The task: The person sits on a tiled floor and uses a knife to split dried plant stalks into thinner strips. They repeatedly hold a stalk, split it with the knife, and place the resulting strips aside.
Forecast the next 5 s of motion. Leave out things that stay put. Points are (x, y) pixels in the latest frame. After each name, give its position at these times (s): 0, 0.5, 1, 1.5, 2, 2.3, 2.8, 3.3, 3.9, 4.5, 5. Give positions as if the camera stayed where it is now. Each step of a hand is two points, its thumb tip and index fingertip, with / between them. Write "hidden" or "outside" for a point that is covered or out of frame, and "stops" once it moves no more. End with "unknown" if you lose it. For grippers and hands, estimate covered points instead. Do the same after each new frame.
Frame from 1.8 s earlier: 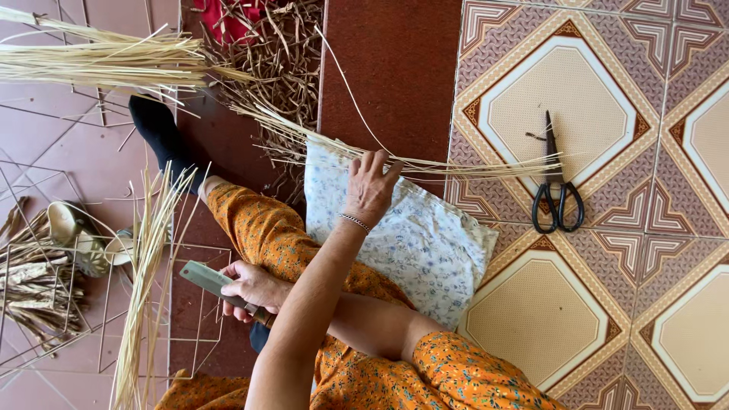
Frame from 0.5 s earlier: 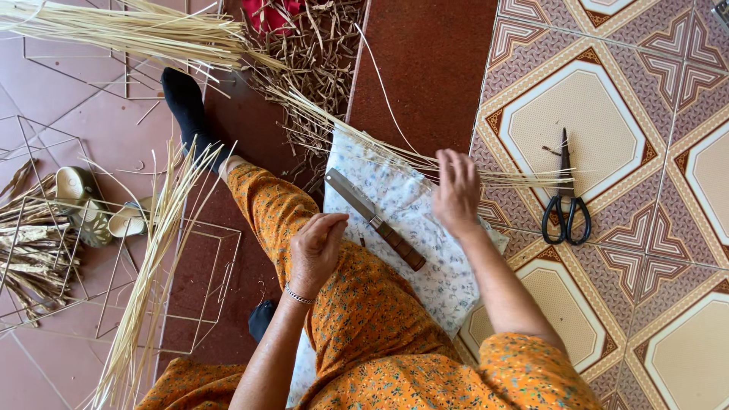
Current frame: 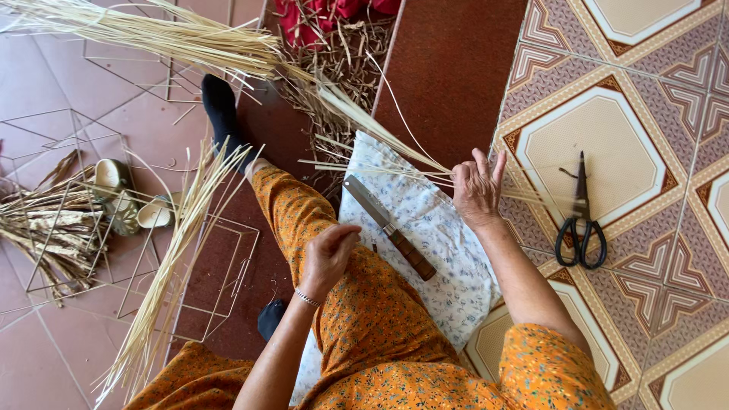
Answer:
knife with wooden handle: (390, 228) (390, 228) (390, 228) (390, 228) (390, 228) (390, 228) (390, 228) (390, 228) (390, 228) (390, 228) (411, 219)
small bundle of thin split strips: (421, 163) (373, 178) (341, 103) (481, 36) (457, 49) (379, 56) (355, 154) (382, 174) (459, 176) (423, 169) (423, 169)
left hand: (356, 236)/(360, 230) (366, 170)/(371, 165) (424, 140)/(418, 143) (488, 106)/(468, 106) (466, 113)/(448, 112) (424, 107)/(415, 102) (326, 128)/(326, 122) (316, 146)/(318, 144) (325, 172)/(326, 165) (164, 253)/(163, 245) (203, 297)/(200, 298)
right hand: (457, 173)/(459, 173) (383, 175)/(386, 169) (395, 156)/(389, 145) (420, 141)/(420, 139) (417, 137)/(419, 149) (409, 149)/(417, 146) (444, 175)/(445, 165) (469, 184)/(472, 177) (501, 189)/(505, 187) (413, 228)/(418, 207) (422, 224)/(424, 199)

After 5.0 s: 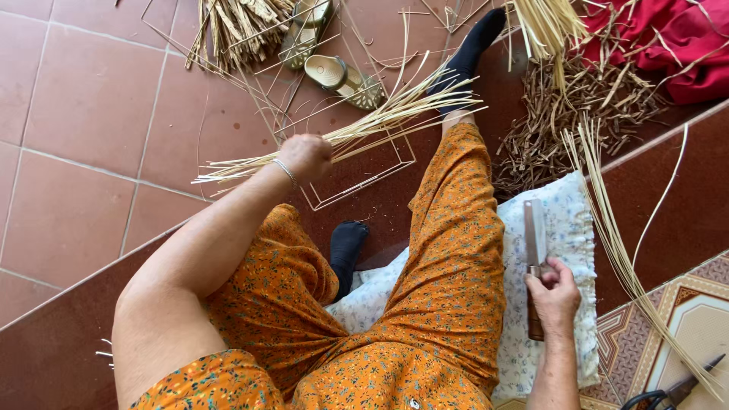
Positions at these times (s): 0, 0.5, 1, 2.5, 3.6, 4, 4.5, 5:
knife with wooden handle: (534, 269) (535, 244) (462, 239) (340, 275) (387, 240) (366, 259) (404, 245) (447, 221)
single dried stalk: hidden hidden (306, 169) (425, 150) (418, 179) (417, 153) (387, 211) (314, 250)
left hand: (326, 162)/(323, 160) (328, 171)/(327, 166) (320, 161)/(334, 157) (315, 252)/(321, 242) (257, 291)/(263, 279) (330, 275)/(336, 259) (274, 286)/(280, 275) (241, 298)/(247, 288)
right hand: (529, 277)/(550, 262) (540, 243)/(538, 247) (462, 217)/(456, 197) (346, 263)/(335, 238) (388, 231)/(386, 205) (369, 249)/(367, 225) (408, 234)/(405, 203) (448, 207)/(450, 181)

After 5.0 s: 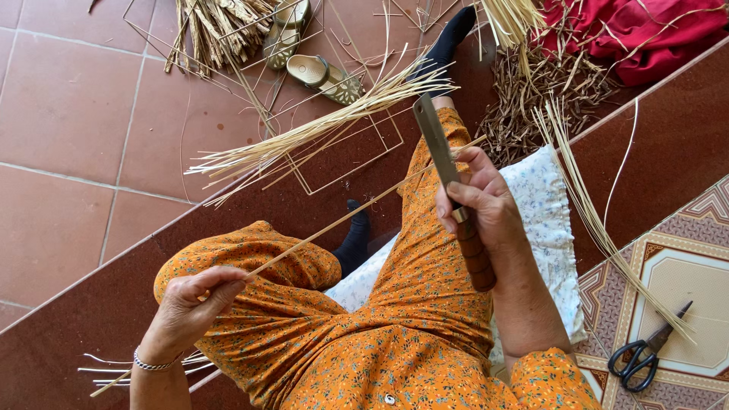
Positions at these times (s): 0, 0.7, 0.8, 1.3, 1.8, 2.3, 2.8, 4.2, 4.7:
knife with wooden handle: (454, 194) (371, 256) (378, 247) (388, 245) (392, 242) (417, 218) (474, 178) (390, 252) (390, 257)
single dried stalk: (319, 233) (382, 184) (380, 188) (431, 143) (445, 146) (431, 158) (377, 187) (276, 201) (210, 235)
left hand: (242, 287)/(248, 277) (333, 233)/(330, 225) (327, 236)/(327, 229) (316, 251)/(319, 252) (310, 258)/(314, 254) (262, 280)/(266, 274) (208, 300)/(214, 292) (315, 225)/(311, 238) (323, 231)/(314, 220)
right hand: (450, 185)/(451, 161) (363, 240)/(349, 216) (369, 232)/(357, 211) (380, 233)/(364, 209) (384, 225)/(373, 209) (412, 201)/(404, 181) (471, 150)/(459, 134) (386, 222)/(348, 204) (396, 237)/(346, 215)

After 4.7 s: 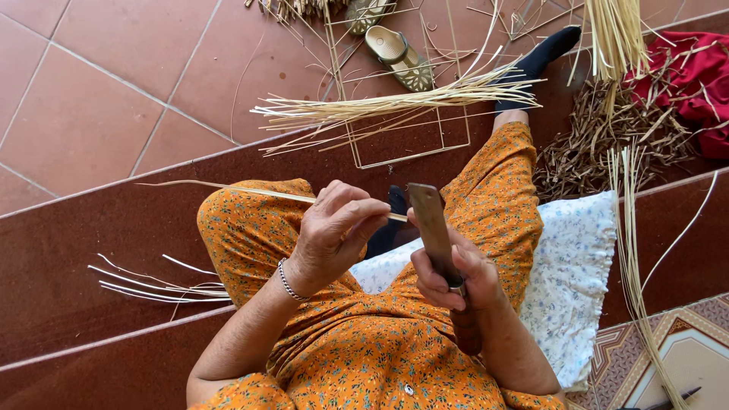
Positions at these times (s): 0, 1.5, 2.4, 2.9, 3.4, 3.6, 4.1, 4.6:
knife with wooden handle: (447, 264) (431, 290) (429, 294) (424, 293) (431, 291) (432, 290) (418, 289) (424, 309)
single dried stalk: (279, 195) (271, 199) (281, 200) (291, 207) (273, 209) (278, 217) (296, 223) (292, 233)
left hand: (386, 221)/(383, 208) (377, 256)/(378, 239) (380, 265)/(381, 250) (379, 267)/(378, 254) (356, 259)/(359, 238) (361, 256)/(363, 242) (376, 264)/(372, 250) (367, 284)/(366, 273)
right hand: (461, 247)/(409, 212) (449, 290)/(399, 251) (447, 292)/(405, 255) (440, 299)/(396, 252) (453, 290)/(421, 270) (453, 289)/(395, 241) (438, 287)/(383, 246) (443, 305)/(391, 279)

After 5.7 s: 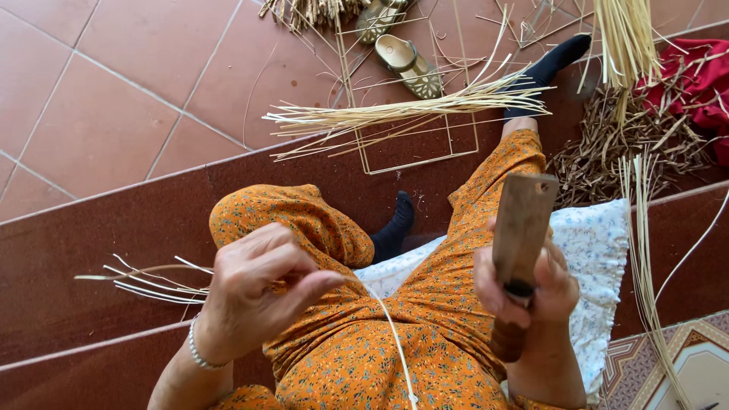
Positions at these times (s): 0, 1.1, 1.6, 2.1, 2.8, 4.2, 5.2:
knife with wooden handle: (518, 264) (438, 246) (468, 205) (472, 218) (462, 201) (493, 223) (450, 235)
single dried stalk: (353, 280) (381, 218) (399, 180) (422, 170) (429, 166) (448, 198) (461, 199)
left hand: (341, 281)/(308, 278) (363, 225)/(341, 219) (362, 188)/(351, 189) (383, 176)/(375, 177) (398, 178)/(401, 177) (418, 215)/(416, 214) (417, 227)/(415, 218)
right hand: (550, 258)/(495, 219) (453, 232)/(403, 214) (484, 170)/(441, 164) (492, 193)/(444, 162) (470, 167)/(437, 162) (505, 196)/(473, 187) (455, 214)/(430, 210)

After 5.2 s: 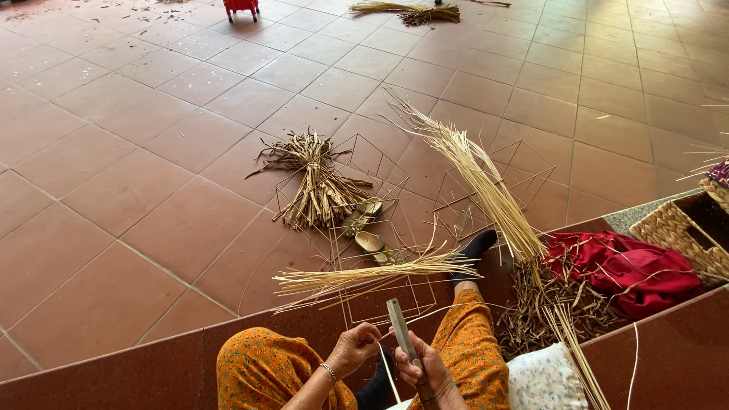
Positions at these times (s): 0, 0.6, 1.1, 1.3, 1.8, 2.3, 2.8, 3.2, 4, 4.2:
knife with wooden handle: (411, 353) (416, 351) (418, 333) (416, 325) (426, 320) (420, 363) (451, 358) outside outside outside
single dried stalk: (416, 319) (417, 317) (423, 310) (421, 307) (432, 300) (447, 298) (458, 305) (542, 379) (545, 406) (544, 394)
left hand: (382, 348)/(380, 339) (380, 351)/(378, 348) (382, 340)/(379, 336) (383, 335)/(381, 334) (357, 313)/(359, 316) (370, 346)/(371, 341) (384, 335)/(395, 331) (445, 316)/(458, 320) (511, 335)/(527, 333) (500, 340)/(522, 332)
right hand: (413, 332)/(391, 330) (417, 331)/(397, 330) (422, 319)/(403, 317) (421, 314)/(403, 312) (432, 306)/(411, 302) (422, 335)/(402, 322) (455, 332)/(431, 316) outside/(559, 383) outside outside

